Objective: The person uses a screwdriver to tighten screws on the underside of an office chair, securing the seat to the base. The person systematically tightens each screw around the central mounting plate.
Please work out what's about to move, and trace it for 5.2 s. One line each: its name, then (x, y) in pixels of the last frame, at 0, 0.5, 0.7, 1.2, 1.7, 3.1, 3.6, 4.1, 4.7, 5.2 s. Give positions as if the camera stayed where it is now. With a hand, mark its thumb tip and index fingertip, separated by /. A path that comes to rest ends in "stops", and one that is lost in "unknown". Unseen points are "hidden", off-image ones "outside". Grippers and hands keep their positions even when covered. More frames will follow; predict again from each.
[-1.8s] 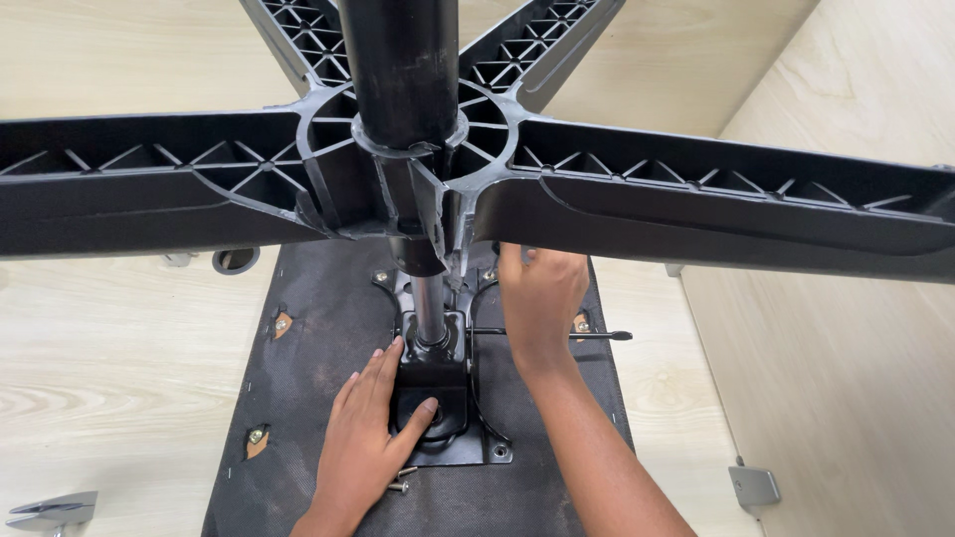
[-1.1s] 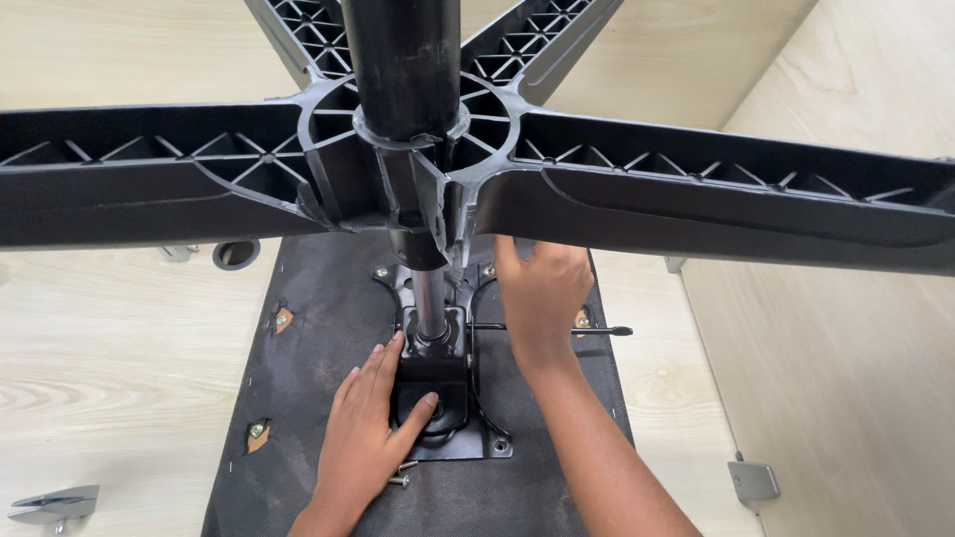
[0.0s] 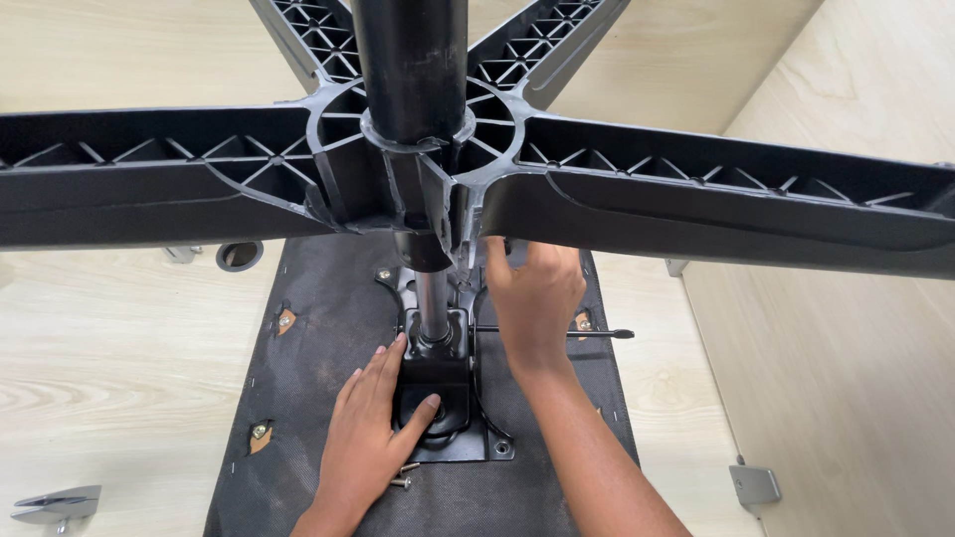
black-handled screwdriver: (512, 248) (509, 248) (519, 252) (520, 248) (504, 247) (518, 248) (522, 247) (506, 245) (524, 248) (530, 256)
right hand: (497, 232)/(510, 243) (516, 232)/(516, 229) (508, 235)/(515, 243) (512, 224)/(516, 240) (516, 230)/(510, 242) (511, 231)/(504, 248) (512, 223)/(510, 233) (518, 225)/(513, 235) (515, 222)/(515, 238) (497, 250)/(511, 253)

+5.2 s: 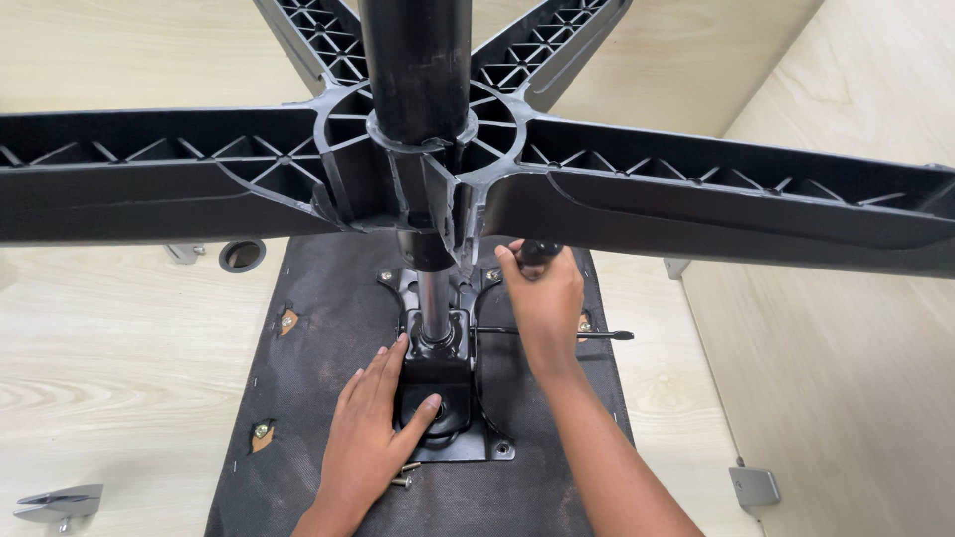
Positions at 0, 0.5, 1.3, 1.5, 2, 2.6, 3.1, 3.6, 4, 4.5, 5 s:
black-handled screwdriver: (531, 255) (532, 279) (543, 277) (544, 273) (550, 261) (559, 265) (570, 269) (586, 282) (595, 304) (561, 312) (513, 338)
metal screw: (492, 276) (492, 276) (492, 276) (492, 276) (492, 276) (492, 276) (493, 280) (488, 281) (477, 308) (446, 361) (428, 437)
left hand: (437, 400)/(397, 338) (435, 402)/(397, 339) (435, 403)/(396, 339) (435, 402)/(397, 338) (436, 401)/(398, 338) (437, 401)/(397, 339) (436, 402)/(398, 339) (431, 404)/(384, 338) (422, 405)/(377, 341) (424, 417)/(396, 369) (426, 415)/(410, 400)
right hand: (499, 249)/(513, 252) (493, 279)/(502, 283) (505, 279)/(506, 272) (507, 276)/(508, 271) (511, 263)/(507, 268) (516, 263)/(513, 270) (522, 267)/(518, 271) (537, 278)/(523, 279) (544, 298)/(530, 308) (514, 321)/(505, 338) (464, 355)/(456, 370)

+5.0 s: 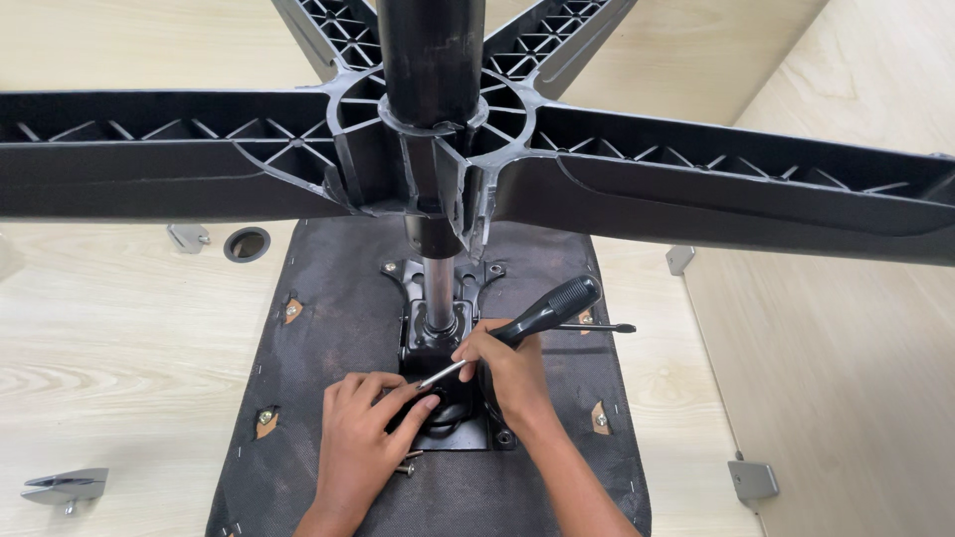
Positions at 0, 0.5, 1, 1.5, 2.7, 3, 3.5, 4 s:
black-handled screwdriver: (519, 328) (528, 337) (533, 337) (500, 379) (337, 325) (357, 302) (360, 313) (306, 269)
metal screw: (435, 423) (416, 501) (415, 482) (423, 474) stops
left hand: (433, 403)/(417, 388) (406, 389)/(398, 382) (446, 489)/(428, 420) (413, 441)/(392, 391) (380, 305)/(390, 271) (367, 323)/(355, 266) (378, 326)/(363, 286) (290, 262)/(277, 258)
right hand: (471, 344)/(463, 359) (482, 346)/(476, 363) (485, 347)/(479, 361) (448, 362)/(455, 366) (353, 329)/(341, 301) (374, 306)/(368, 275) (389, 320)/(373, 283) (433, 317)/(462, 304)

